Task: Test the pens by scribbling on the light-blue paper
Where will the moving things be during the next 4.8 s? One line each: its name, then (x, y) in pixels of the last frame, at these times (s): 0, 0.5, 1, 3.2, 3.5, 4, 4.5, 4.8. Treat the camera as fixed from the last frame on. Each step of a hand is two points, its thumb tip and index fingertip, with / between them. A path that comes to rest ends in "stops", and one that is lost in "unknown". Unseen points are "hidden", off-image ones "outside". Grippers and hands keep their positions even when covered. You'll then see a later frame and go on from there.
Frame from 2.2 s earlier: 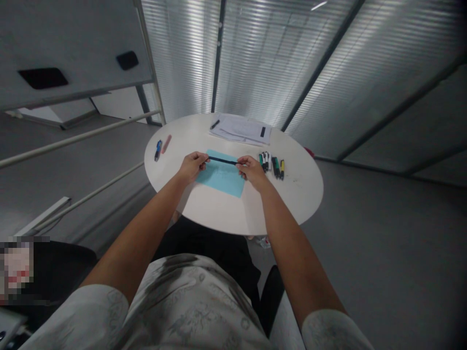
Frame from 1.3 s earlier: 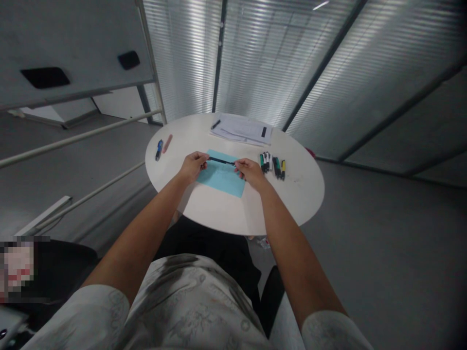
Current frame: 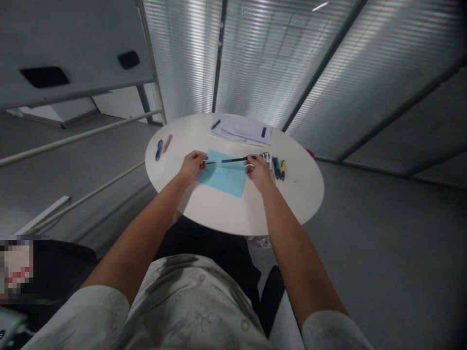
black pen barrel: (235, 159) (244, 157) (249, 156) (245, 156) (236, 162) stops
thin pen ink refill: (214, 162) (217, 159) (225, 156) hidden (205, 157) stops
left hand: (208, 155)/(204, 156) (208, 155)/(206, 157) (215, 169)/(216, 165) unknown
right hand: (247, 155)/(248, 157) (258, 152)/(259, 156) (264, 152)/(264, 156) (253, 156)/(254, 155) (243, 166)/(241, 165) (242, 170)/(239, 169) (227, 168)/(225, 170) (223, 170)/(222, 175)

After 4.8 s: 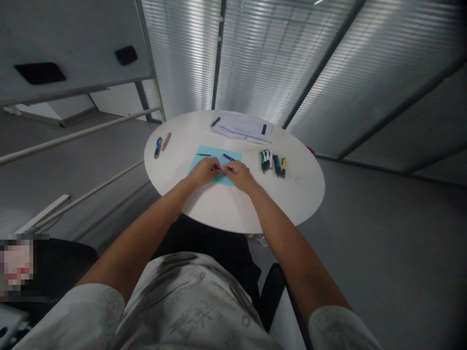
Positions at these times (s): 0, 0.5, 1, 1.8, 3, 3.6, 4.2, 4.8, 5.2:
left hand: (221, 171)/(219, 170) (220, 169)/(220, 169) (219, 168)/(219, 170) (219, 168)/(218, 169) (214, 168)/(218, 166) (206, 157)/(210, 156) (194, 149)/(195, 148) stops
right hand: (223, 168)/(222, 173) (223, 168)/(223, 171) (223, 168)/(223, 171) (228, 167)/(228, 169) (228, 166)/(231, 168) (236, 158)/(235, 165) (250, 153)/(247, 156) (249, 153)/(245, 157) (247, 156)/(244, 156)

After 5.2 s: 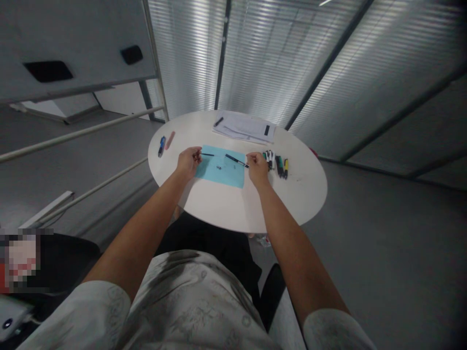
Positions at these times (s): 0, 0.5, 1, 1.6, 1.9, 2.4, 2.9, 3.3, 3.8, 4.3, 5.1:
left hand: (199, 150)/(199, 149) (206, 154)/(210, 154) (207, 159)/(210, 150) (211, 165)/(214, 157) (217, 167)/(220, 164) (215, 166)/(218, 164) (216, 159)/(218, 152) (216, 160)/(220, 156) (213, 157)/(217, 157) (219, 159)/(222, 158) (222, 161)/(225, 159)
right hand: (250, 157)/(247, 157) (242, 165)/(237, 161) (240, 167)/(235, 164) (240, 167)/(235, 164) (239, 167)/(235, 163) (248, 160)/(244, 152) (245, 165)/(240, 159) (237, 167)/(235, 165) (232, 163)/(233, 161) (241, 161)/(237, 147) (232, 161)/(230, 161)

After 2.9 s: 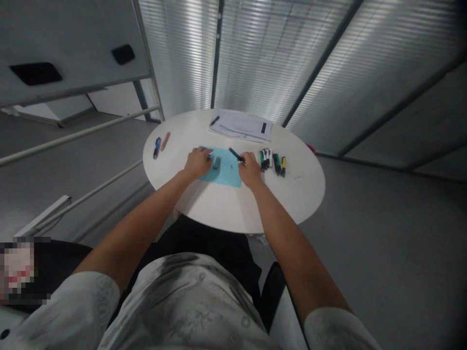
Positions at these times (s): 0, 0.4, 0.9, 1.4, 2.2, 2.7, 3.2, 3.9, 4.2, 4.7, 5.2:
black pen barrel: (238, 157) (232, 162) (233, 161) (236, 157) (234, 164) (234, 164) (233, 166) (232, 166) (230, 164) (243, 149) (249, 153)
thin pen ink refill: (207, 150) (206, 152) hidden hidden hidden (210, 151) (208, 153) (208, 154) (211, 154) (237, 133) hidden
left hand: (212, 159)/(214, 152) (213, 160)/(217, 156) (210, 157)/(213, 157) (216, 159)/(218, 158) (219, 161)/(222, 159) (220, 163)/(223, 154) (219, 161)/(218, 157) (220, 163)/(220, 159) (220, 165)/(224, 158) (213, 162)/(218, 158) (212, 163)/(217, 153)
right hand: (242, 165)/(237, 159) (234, 167)/(232, 165) (229, 163)/(230, 161) (237, 160)/(233, 146) (229, 161)/(227, 161) (228, 160)/(226, 161) (226, 163)/(225, 164) (225, 164)/(224, 165) (225, 163)/(223, 165) (242, 151)/(237, 150) (245, 150)/(241, 150)

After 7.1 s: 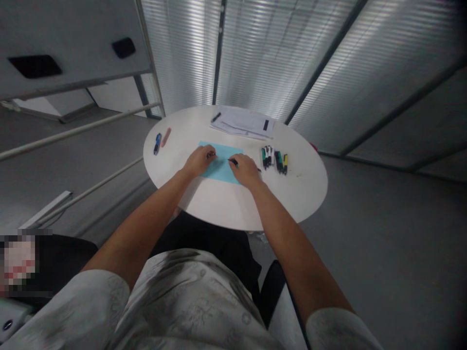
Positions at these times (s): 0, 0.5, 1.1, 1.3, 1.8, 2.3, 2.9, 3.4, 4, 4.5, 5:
small pen tip cone: (211, 155) (197, 148) (211, 160) (212, 161) hidden hidden hidden hidden hidden (215, 163) hidden
left hand: (215, 157)/(215, 155) (199, 142)/(202, 144) (214, 161)/(215, 160) (216, 162)/(219, 158) (222, 165)/(221, 165) (218, 159)/(219, 161) (219, 160)/(221, 161) (219, 160)/(221, 161) (221, 162)/(221, 164) (220, 163)/(221, 163) (213, 161)/(216, 152)

